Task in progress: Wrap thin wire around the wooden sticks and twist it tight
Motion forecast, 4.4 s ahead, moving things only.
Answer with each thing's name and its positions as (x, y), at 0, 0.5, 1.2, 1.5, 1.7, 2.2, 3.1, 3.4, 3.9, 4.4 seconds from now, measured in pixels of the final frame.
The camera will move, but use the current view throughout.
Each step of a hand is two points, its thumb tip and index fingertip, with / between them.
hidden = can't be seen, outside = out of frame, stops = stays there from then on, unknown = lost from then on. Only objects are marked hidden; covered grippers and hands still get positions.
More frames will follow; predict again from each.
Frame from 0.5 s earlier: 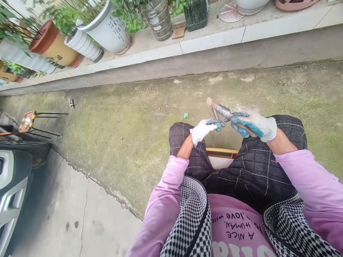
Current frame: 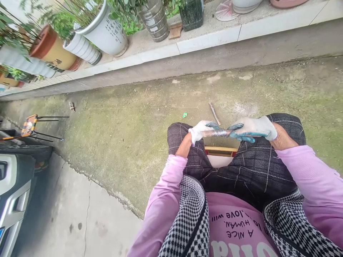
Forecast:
wooden stick with thick wire coil: (225, 133) (232, 116) (222, 139) (227, 119) (227, 114) (225, 136) hidden hidden hidden (228, 113)
left hand: (217, 132)/(216, 130) (219, 127)/(217, 129) (217, 127)/(215, 127) (220, 126)/(219, 127) (221, 127)/(221, 128) (217, 129)/(217, 128) (215, 126)/(217, 126) (220, 130)/(222, 130) (214, 126)/(217, 125) (220, 130)/(221, 130)
right hand: (228, 137)/(229, 138) (231, 123)/(230, 124) (224, 142)/(235, 142) (228, 125)/(234, 125) (227, 120)/(232, 123) (222, 140)/(229, 138) unknown

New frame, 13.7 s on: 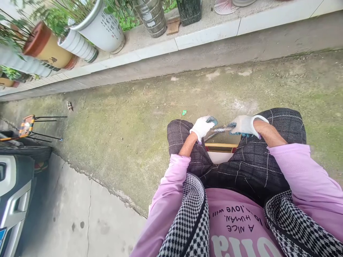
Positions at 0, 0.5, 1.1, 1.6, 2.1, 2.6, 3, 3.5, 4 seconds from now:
wooden stick with thick wire coil: hidden (228, 113) (226, 114) (223, 134) (222, 119) (226, 104) (223, 74) (221, 64) (207, 50)
left hand: (214, 123)/(216, 123) (218, 127)/(221, 127) (217, 125)/(223, 125) (212, 123)/(216, 122) (210, 117)/(212, 117) (217, 110)/(219, 109) (213, 84)/(216, 81) (216, 65)/(214, 64) (199, 50)/(200, 52)

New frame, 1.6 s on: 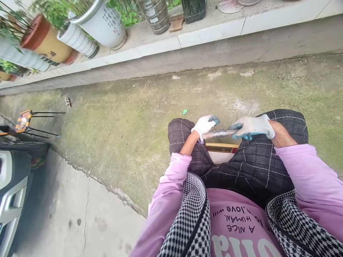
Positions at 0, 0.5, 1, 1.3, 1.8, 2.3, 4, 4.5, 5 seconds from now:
wooden stick with thick wire coil: (225, 133) (223, 119) (229, 103) (228, 73) (226, 62) (211, 48) hidden (221, 59) (225, 78)
left hand: (213, 123)/(218, 122) (212, 117)/(213, 116) (220, 110)/(221, 109) (216, 83)/(220, 80) (221, 64)/(218, 62) (204, 47)/(204, 50) (209, 80)/(210, 83) unknown
right hand: (232, 137)/(233, 137) (223, 123)/(226, 123) (227, 114)/(230, 111) (222, 79)/(226, 81) (225, 64)/(222, 75) (210, 54)/(211, 58) unknown

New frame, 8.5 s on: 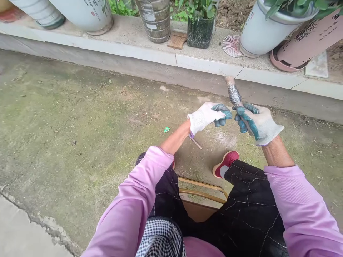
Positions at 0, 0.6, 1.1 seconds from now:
wooden stick with thick wire coil: (238, 104) (247, 103) (241, 103)
left hand: (230, 116)/(231, 116) (236, 118)/(233, 119) (238, 113)/(230, 115)
right hand: (232, 108)/(234, 111) (239, 107)/(244, 111) (233, 107)/(238, 109)

